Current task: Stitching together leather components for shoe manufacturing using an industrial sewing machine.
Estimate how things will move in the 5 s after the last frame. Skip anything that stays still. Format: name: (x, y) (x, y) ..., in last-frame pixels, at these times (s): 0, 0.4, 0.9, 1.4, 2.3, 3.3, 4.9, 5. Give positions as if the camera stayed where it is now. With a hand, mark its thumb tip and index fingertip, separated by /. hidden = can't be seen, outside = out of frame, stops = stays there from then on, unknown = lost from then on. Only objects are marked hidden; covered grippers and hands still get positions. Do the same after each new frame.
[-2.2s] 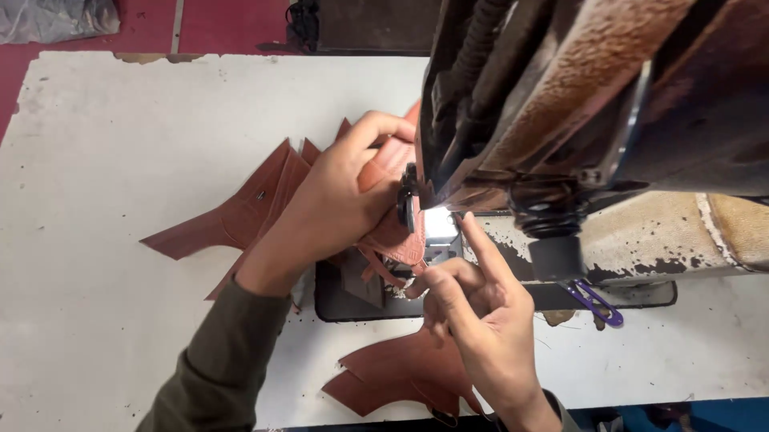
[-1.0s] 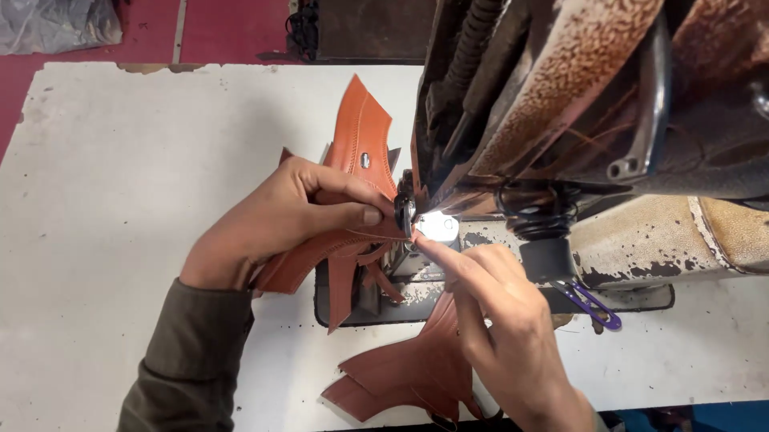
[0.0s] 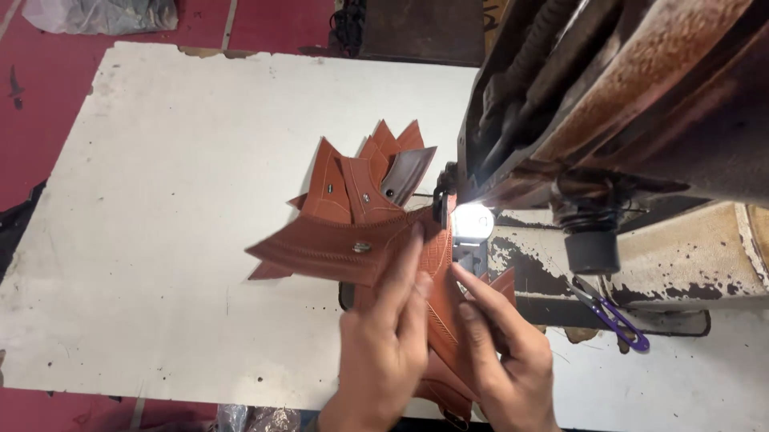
brown leather shoe upper: (396, 256) (422, 261) (439, 241) (417, 211) (446, 229) (407, 206) (379, 213) (379, 213)
left hand: (418, 272)/(414, 233) (422, 239)/(421, 191) (409, 217)/(427, 202) (406, 214)/(415, 195) (437, 218)/(437, 183) (426, 236)/(433, 216) (324, 283)/(305, 252) (375, 304)/(330, 259)
right hand: (463, 315)/(463, 267) (451, 324)/(470, 260) (460, 288)/(480, 214) (480, 261)/(483, 228) (464, 285)/(476, 224) (572, 324)/(581, 287) unknown

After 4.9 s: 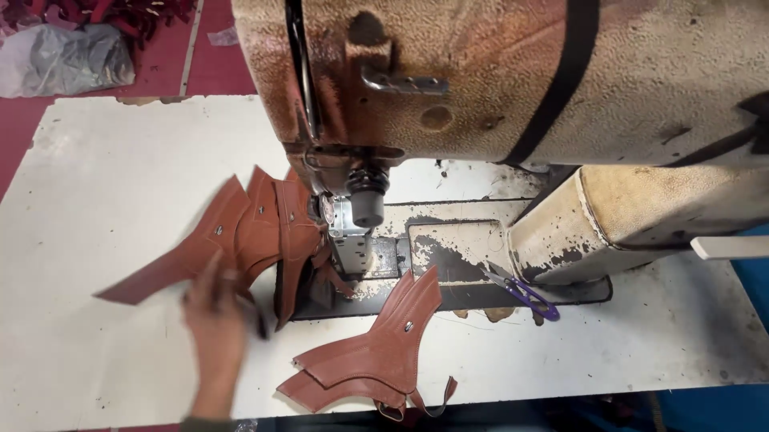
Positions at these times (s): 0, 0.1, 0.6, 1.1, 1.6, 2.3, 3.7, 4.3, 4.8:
brown leather shoe upper: (382, 342) (382, 342) (386, 341) (294, 279) (325, 229) (309, 224) (322, 266) (336, 257) (322, 227)
left hand: (238, 281)/(223, 257) (285, 296)/(241, 260) (377, 380)/(348, 332) (291, 304)/(276, 275) (295, 205)/(299, 198) (296, 186)/(307, 186) (247, 258)/(251, 236) (264, 216)/(277, 203) (263, 209)/(273, 198)

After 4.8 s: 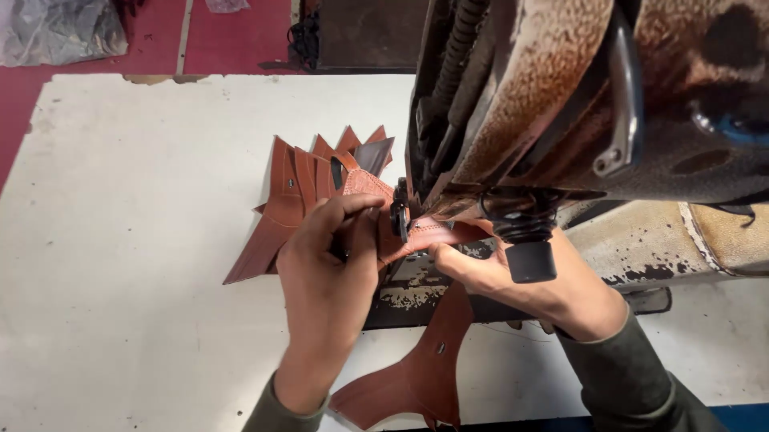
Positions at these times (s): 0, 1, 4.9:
brown leather shoe upper: (387, 228) (424, 243) (383, 247)
left hand: (365, 220)/(377, 206) (400, 235)/(408, 201) (342, 304)/(381, 259)
right hand: (445, 258)/(430, 225) (450, 281)/(450, 224) unknown

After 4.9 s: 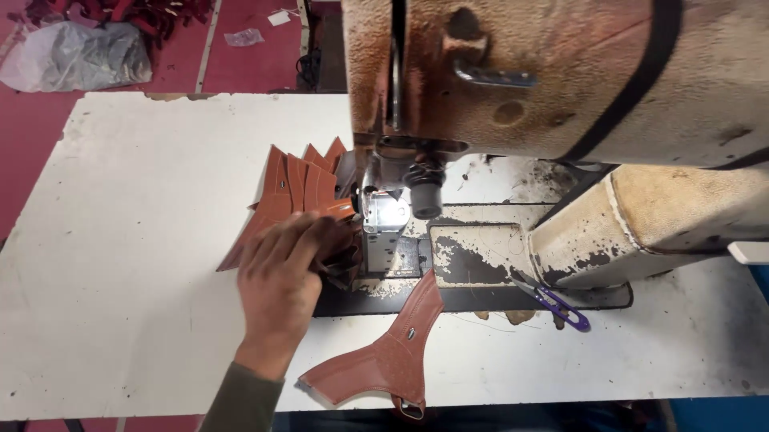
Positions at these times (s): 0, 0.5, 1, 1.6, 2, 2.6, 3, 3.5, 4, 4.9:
brown leather shoe upper: (336, 222) (341, 246) (324, 285) (327, 261) (310, 298) (294, 275) (281, 259) stops
purple thread snips: (553, 301) (553, 301) (553, 301) (492, 344) (345, 266) (319, 289) (298, 311) (365, 252) (378, 233) (387, 231)
metal bobbin cover plate: (388, 214) (388, 214) (388, 214) (388, 214) (388, 214) (388, 214) (377, 211) (467, 257) (460, 250) (446, 237)
left hand: (294, 259)/(321, 221) (291, 315)/(332, 248) (309, 321)/(333, 268) (414, 376)/(403, 336) (284, 287)/(279, 251) (294, 293)/(298, 265) (286, 317)/(273, 283) (323, 294)/(337, 248) (347, 267)/(358, 231) (380, 267)/(389, 222)

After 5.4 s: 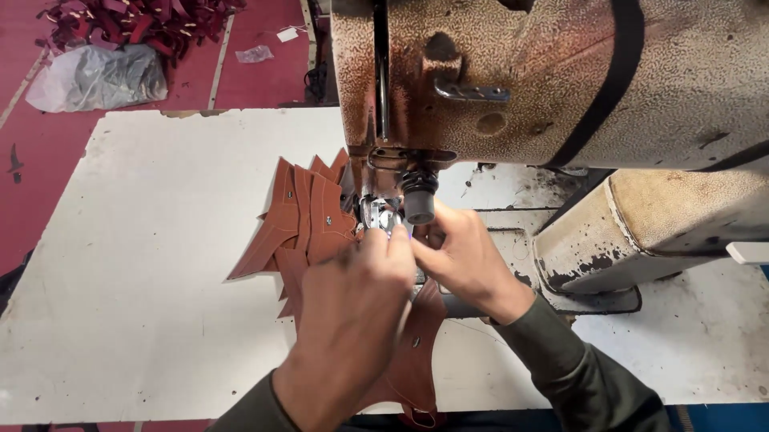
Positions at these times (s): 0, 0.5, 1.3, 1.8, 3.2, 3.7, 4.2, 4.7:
purple thread snips: (394, 228) (310, 305) (362, 379) (356, 357) (384, 392) (377, 398) (369, 396) (383, 371)
metal bobbin cover plate: (464, 256) (488, 267) (464, 376) hidden (482, 394) (474, 393) (466, 398) hidden
small metal bobbin: (387, 217) (473, 217) (422, 372) (395, 359) (432, 366) (427, 372) (419, 373) (419, 368)
left hand: (402, 282)/(394, 230) (316, 332)/(317, 304) (399, 382)/(406, 361) (391, 374)/(383, 357) (404, 409)/(394, 351) (397, 415)/(395, 362) (391, 413)/(389, 363) (390, 372)/(384, 347)
right hand: (403, 237)/(409, 223) (473, 231)/(452, 217) (420, 395)/(414, 363) (463, 356)/(449, 361) (433, 381)/(427, 352) (426, 387)/(417, 356) (418, 389)/(409, 359) (411, 389)/(415, 368)

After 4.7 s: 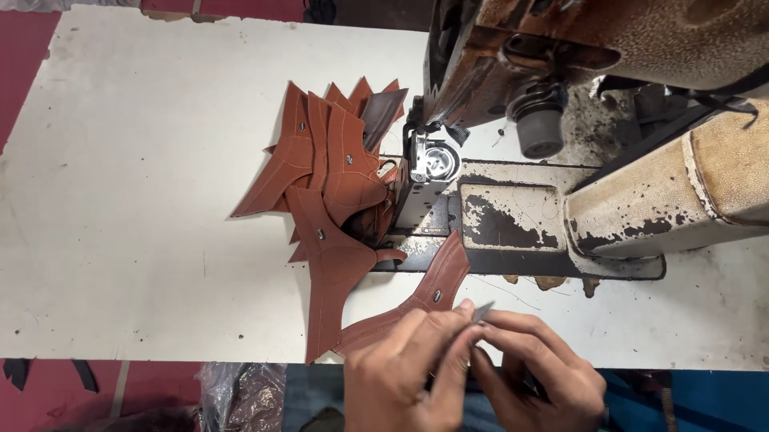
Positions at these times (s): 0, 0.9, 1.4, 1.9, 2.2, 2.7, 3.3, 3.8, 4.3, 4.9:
purple thread snips: (463, 330) (472, 366) (428, 331) (401, 318) (318, 290) (426, 317) (390, 320) (423, 304) (421, 204) (365, 258)
small metal bobbin: (482, 325) (478, 315) (481, 325) (430, 307) (351, 282) (452, 302) (423, 333) (471, 319) (443, 142) (440, 147)
left hand: (472, 332)/(464, 301) (468, 345)/(470, 327) (457, 330)/(464, 286) (436, 315)/(426, 293) (359, 294)/(354, 268) (447, 318)/(439, 279) (437, 342)/(417, 324) (462, 328)/(457, 303) (433, 201)/(433, 176) (375, 239)/(391, 228)
right hand: (478, 349)/(488, 326) (487, 331)/(490, 300) (500, 328)/(469, 317) (555, 289)/(540, 297) (751, 286)/(734, 279) (477, 310)/(461, 290) (525, 328)/(515, 338) (562, 325)/(551, 292) (460, 140)/(473, 151) (466, 197)/(444, 196)

